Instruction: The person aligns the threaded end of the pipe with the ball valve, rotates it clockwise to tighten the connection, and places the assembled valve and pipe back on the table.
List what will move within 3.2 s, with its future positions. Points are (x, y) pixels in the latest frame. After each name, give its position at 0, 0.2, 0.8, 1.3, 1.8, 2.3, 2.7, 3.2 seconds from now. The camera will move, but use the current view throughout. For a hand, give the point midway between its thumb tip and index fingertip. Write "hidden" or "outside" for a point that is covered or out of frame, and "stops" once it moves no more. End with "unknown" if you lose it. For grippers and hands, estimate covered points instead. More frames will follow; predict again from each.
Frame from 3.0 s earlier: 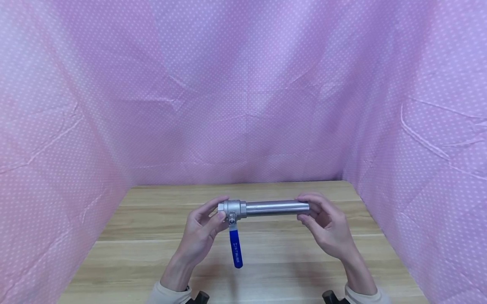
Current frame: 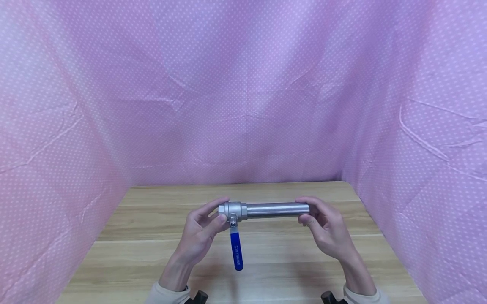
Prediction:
ball valve with blue handle: (233, 213) (233, 213) (232, 207) (235, 212) (236, 219) (237, 225) (237, 228) (238, 230)
threaded steel pipe: (278, 209) (278, 209) (273, 205) (270, 209) (267, 217) (267, 223) (266, 226) (266, 228)
left hand: (225, 211) (225, 211) (227, 208) (233, 213) (234, 221) (236, 226) (237, 231) (237, 232)
right hand: (298, 212) (298, 212) (293, 208) (286, 212) (282, 221) (281, 226) (280, 231) (280, 233)

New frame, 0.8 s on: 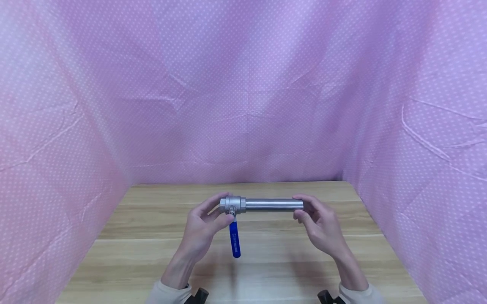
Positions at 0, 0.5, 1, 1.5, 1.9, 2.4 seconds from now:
ball valve with blue handle: (233, 206) (236, 211) (236, 219) (237, 224) (238, 227) (238, 229)
threaded steel pipe: (274, 204) (271, 209) (267, 217) (267, 222) (267, 226) (266, 228)
left hand: (227, 207) (233, 212) (234, 220) (237, 226) (238, 230) (237, 231)
right hand: (294, 208) (287, 211) (282, 220) (281, 226) (281, 231) (280, 233)

